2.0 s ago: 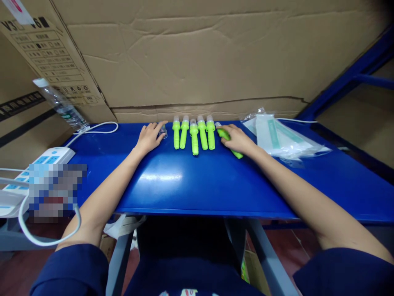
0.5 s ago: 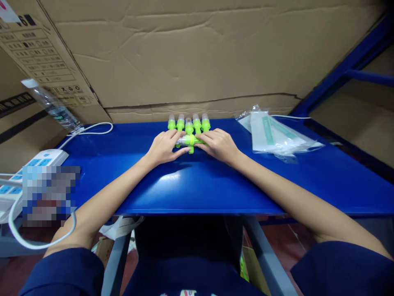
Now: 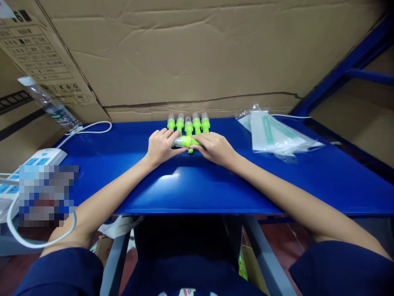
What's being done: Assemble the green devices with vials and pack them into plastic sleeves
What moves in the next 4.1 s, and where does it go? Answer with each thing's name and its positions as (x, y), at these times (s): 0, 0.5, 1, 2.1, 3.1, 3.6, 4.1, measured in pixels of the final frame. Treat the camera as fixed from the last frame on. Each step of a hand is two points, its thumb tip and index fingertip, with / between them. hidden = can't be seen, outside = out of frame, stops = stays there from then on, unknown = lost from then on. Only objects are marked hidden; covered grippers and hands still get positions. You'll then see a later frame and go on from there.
green device with vial: (192, 141) (183, 130) (182, 132) (183, 134) stops
clear plastic cap: (180, 141) (161, 133) (161, 134) (161, 136) (163, 138) (167, 139) (163, 138)
left hand: (189, 149)/(178, 137) (173, 137)/(163, 130) (172, 134)/(163, 132) (172, 141)/(160, 137) (176, 146)/(160, 140) (177, 145)/(163, 139) (175, 143)/(158, 138)
right hand: (190, 147)/(191, 140) (200, 134)/(199, 124) (202, 134)/(200, 131) (199, 136)/(199, 130) (199, 138)/(199, 135) (199, 134)/(207, 143) (198, 139)/(197, 132)

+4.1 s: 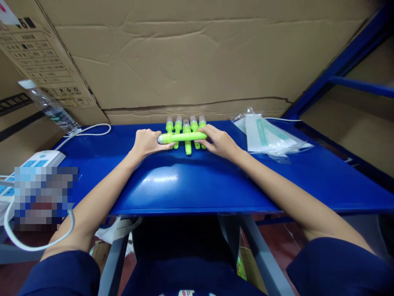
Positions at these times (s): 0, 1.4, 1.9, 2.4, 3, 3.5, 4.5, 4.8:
green device with vial: (183, 136) (190, 137) (204, 115) (218, 121) (214, 126) stops
clear plastic cap: (163, 139) (170, 137) (187, 108) (209, 116) (211, 119) (211, 119) hidden hidden
clear plastic sleeve with paper insert: hidden hidden hidden hidden (266, 133) (248, 134) (207, 136) (193, 144)
left hand: (174, 144)/(157, 140) (180, 143)/(166, 136) (169, 133)/(162, 117) (168, 137)/(162, 136) (169, 138)/(162, 141) (169, 138)/(162, 141) (183, 140)/(182, 141) (192, 148)/(189, 151)
right hand: (196, 141)/(195, 134) (193, 145)/(194, 139) (212, 127)/(214, 128) (222, 126)/(226, 130) (221, 127)/(227, 129) unknown

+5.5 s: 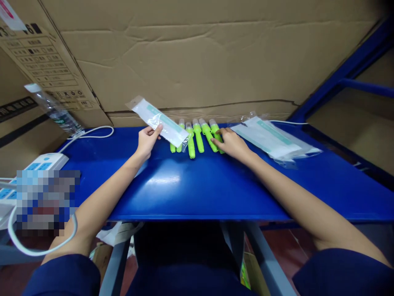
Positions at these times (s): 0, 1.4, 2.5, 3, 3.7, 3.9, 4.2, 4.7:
green device with vial: (217, 135) (220, 144) (193, 141) (191, 142) (189, 141) (186, 145) stops
clear plastic sleeve with paper insert: (160, 123) (160, 150) (162, 149) (172, 150) (175, 147) (177, 150) (176, 149) (176, 146)
left hand: (165, 124)/(162, 129) (167, 165)/(172, 138) (171, 139)/(167, 141) (175, 157)/(182, 134) (172, 146)/(179, 137) (178, 149)/(184, 139) (177, 148)/(184, 138) (175, 147)/(183, 137)
right hand: (212, 139)/(216, 135) (229, 139)/(220, 135) (204, 144)/(201, 134) (198, 146)/(200, 137) (201, 145)/(201, 139) (198, 148)/(198, 142) (195, 149)/(197, 141) (204, 145)/(204, 135)

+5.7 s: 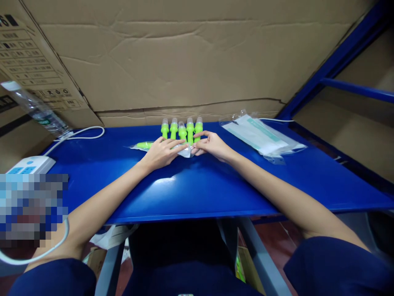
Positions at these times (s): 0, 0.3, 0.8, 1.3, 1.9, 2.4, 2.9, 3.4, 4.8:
clear plastic sleeve with paper insert: (163, 148) (161, 148) (158, 148) (156, 149) (159, 150) (160, 151) (160, 151) (157, 154) (235, 102)
left hand: (179, 152)/(187, 147) (178, 150)/(188, 148) (175, 147)/(184, 142) (173, 145)/(178, 140) (176, 147)/(180, 148) (178, 151)/(185, 146) (183, 152)/(185, 148) (183, 151)/(181, 154) (150, 129)/(157, 125)
right hand: (191, 146)/(193, 138) (195, 136)/(196, 136) (188, 147)/(190, 137) (182, 158)/(179, 131) (185, 152)/(179, 140) (184, 152)/(181, 142) (183, 155)/(181, 151) (182, 159)/(181, 156) (242, 103)/(243, 105)

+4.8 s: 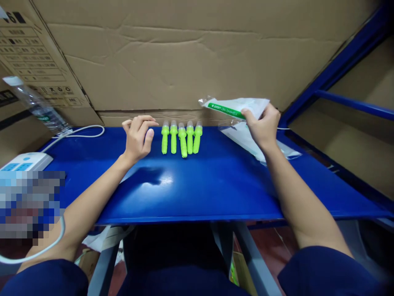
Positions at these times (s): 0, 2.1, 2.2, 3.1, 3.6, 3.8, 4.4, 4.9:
clear plastic sleeve with paper insert: (235, 108) (221, 148) stops
green device with vial: (198, 137) (198, 137) (198, 137) (197, 144) (195, 156) (194, 160) (191, 144) (208, 118)
clear plastic sleeve with paper insert: hidden (235, 121) (227, 121) (153, 128) (155, 128) (158, 133) (156, 139) (160, 146)
left hand: (151, 131)/(158, 127) (163, 138)/(163, 142) (166, 139)/(166, 144) (156, 131)/(154, 129) (162, 139)/(152, 126) (166, 141)/(158, 130) (163, 138)/(161, 129) (167, 147)/(166, 134)

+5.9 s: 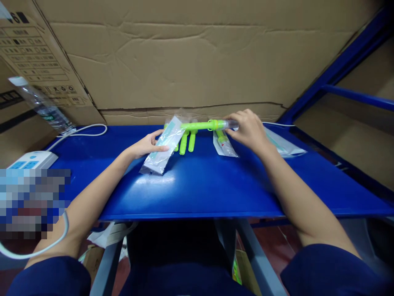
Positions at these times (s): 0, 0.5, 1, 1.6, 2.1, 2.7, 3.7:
green device with vial: (208, 126) (190, 141) (178, 152) (173, 139) (177, 136) (185, 149) (187, 155)
clear plastic sleeve with paper insert: (165, 145) (168, 156) (172, 158) (172, 142) (177, 136) (188, 151) (189, 158)
left hand: (170, 150)/(170, 133) (180, 150)/(181, 144) (185, 152)/(184, 147) (182, 132)/(182, 134) (186, 126)/(185, 124) (185, 122)/(182, 133) (181, 123)/(181, 126)
right hand: (224, 128)/(222, 121) (208, 137)/(201, 127) (195, 142)/(194, 131) (188, 125)/(191, 118) (201, 96)/(195, 101) (185, 121)/(187, 127) (186, 129)/(187, 128)

